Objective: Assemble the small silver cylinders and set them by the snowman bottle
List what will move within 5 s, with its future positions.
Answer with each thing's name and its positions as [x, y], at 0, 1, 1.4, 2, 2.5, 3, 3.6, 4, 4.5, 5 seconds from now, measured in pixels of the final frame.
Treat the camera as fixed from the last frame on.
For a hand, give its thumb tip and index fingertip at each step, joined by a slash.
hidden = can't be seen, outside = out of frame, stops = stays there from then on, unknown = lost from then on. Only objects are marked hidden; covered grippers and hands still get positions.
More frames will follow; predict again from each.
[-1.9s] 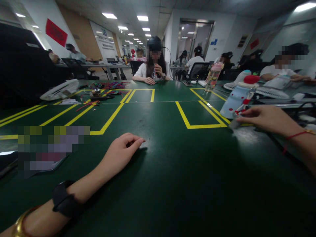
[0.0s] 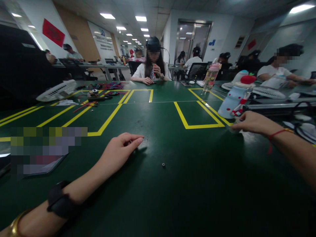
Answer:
small silver cylinder: [236, 126] [237, 126] [237, 126] [237, 126] [237, 126] [237, 126] [168, 165] [169, 163] [172, 162] [173, 160]
left hand: [143, 139]/[144, 138] [145, 141]/[145, 142] [145, 141]/[145, 144] [145, 141]/[145, 144] [145, 141]/[145, 144] [145, 141]/[145, 144] [145, 141]/[145, 144] [164, 154]/[168, 152] [170, 155]/[174, 156] [164, 165]/[165, 165]
right hand: [229, 125]/[238, 121] [178, 156]/[174, 156] [239, 117]/[240, 117] [242, 119]/[243, 118] [239, 119]/[245, 120] [238, 120]/[242, 119] [176, 169]/[166, 155] [172, 175]/[168, 157] [171, 175]/[172, 156] [173, 173]/[172, 152]

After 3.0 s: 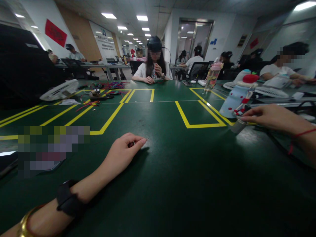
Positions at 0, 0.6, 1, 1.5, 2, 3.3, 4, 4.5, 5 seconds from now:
small silver cylinder: [238, 126] [170, 164] [170, 162] [173, 161] [175, 159] [243, 124] [243, 124] [242, 124] [210, 126]
left hand: [146, 140]/[146, 143] [146, 140]/[146, 143] [165, 153]/[170, 150] [172, 154]/[175, 155] [165, 164]/[167, 164] [141, 137]/[141, 140] stops
right hand: [240, 120]/[244, 119] [177, 167]/[167, 153] [174, 174]/[170, 155] [173, 174]/[173, 155] [175, 172]/[173, 151] [190, 141]/[186, 142] [244, 116]/[251, 117] [242, 122]/[249, 120] [215, 127]/[216, 121]

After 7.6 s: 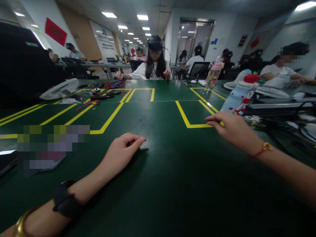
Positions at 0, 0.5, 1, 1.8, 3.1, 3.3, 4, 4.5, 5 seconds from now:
small silver cylinder: hidden [242, 123] [242, 123] [242, 123] [171, 163] [171, 163] [195, 139] [240, 124] [241, 124]
left hand: [145, 139]/[145, 142] [145, 139]/[144, 143] [145, 138]/[145, 142] [145, 139]/[144, 143] [166, 157]/[172, 155] [166, 153]/[170, 154] [155, 151]/[157, 149] [144, 138]/[144, 140] [144, 138]/[144, 141]
right hand: [209, 125]/[207, 124] [249, 116]/[252, 116] [244, 115]/[251, 115] [246, 115]/[251, 117] [172, 177]/[168, 157] [173, 176]/[167, 157] [194, 145]/[195, 132] [233, 124]/[244, 118] [176, 163]/[171, 164]

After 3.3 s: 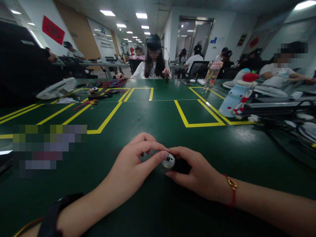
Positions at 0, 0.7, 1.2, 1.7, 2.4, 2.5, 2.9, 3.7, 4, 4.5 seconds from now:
small silver cylinder: [168, 163] [193, 138] [238, 123] [239, 123] [239, 123] [239, 123] [239, 123] [227, 118] [172, 156] [169, 160]
tiny metal ring: [164, 169] [164, 169] [164, 169] hidden hidden hidden hidden hidden hidden [165, 156]
left hand: [164, 152]/[167, 153] [153, 150]/[155, 148] [142, 137]/[142, 140] [141, 137]/[142, 140] [141, 137]/[141, 140] [141, 138]/[142, 140] [141, 138]/[141, 141] [141, 138]/[142, 141] [142, 138]/[142, 141] [162, 155]/[168, 146]
right hand: [171, 176]/[165, 156] [192, 144]/[194, 131] [231, 122]/[242, 117] [174, 162]/[169, 163] [240, 113]/[245, 115] [240, 113]/[245, 115] [242, 113]/[248, 115] [227, 121]/[231, 114] [181, 162]/[177, 149] [169, 177]/[166, 154]

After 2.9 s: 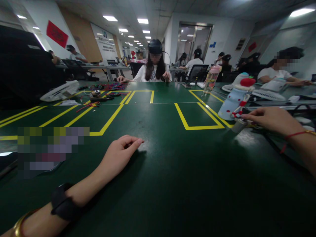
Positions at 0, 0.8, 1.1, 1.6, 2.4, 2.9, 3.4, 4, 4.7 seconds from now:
small silver cylinder: [239, 126] [227, 122] [173, 158] [170, 163] [173, 163] [206, 130] [221, 128] [240, 126] [240, 126]
tiny metal ring: hidden hidden hidden [166, 158] [164, 163] [163, 166] [163, 166] hidden hidden
left hand: [143, 140]/[143, 143] [143, 140]/[143, 143] [144, 141]/[144, 143] [163, 157]/[169, 148] [161, 161]/[162, 162] [148, 142]/[150, 141] [139, 135]/[140, 136] stops
right hand: [241, 117]/[247, 119] [226, 125]/[230, 118] [182, 164]/[178, 152] [170, 179]/[167, 157] [175, 176]/[169, 158] [202, 135]/[206, 127] unknown

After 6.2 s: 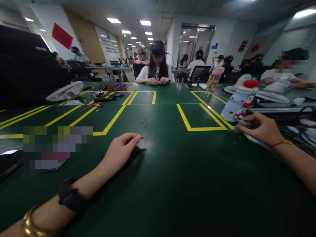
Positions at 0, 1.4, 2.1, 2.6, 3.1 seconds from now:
small silver cylinder: [242, 126] [173, 164] [174, 163] [220, 127] hidden
left hand: [142, 136]/[143, 138] [173, 159]/[176, 160] [165, 168]/[166, 166] [139, 134]/[140, 132] [140, 135]/[141, 135]
right hand: [239, 128]/[245, 123] [172, 181]/[169, 156] [174, 177]/[170, 155] [214, 131]/[218, 125] unknown

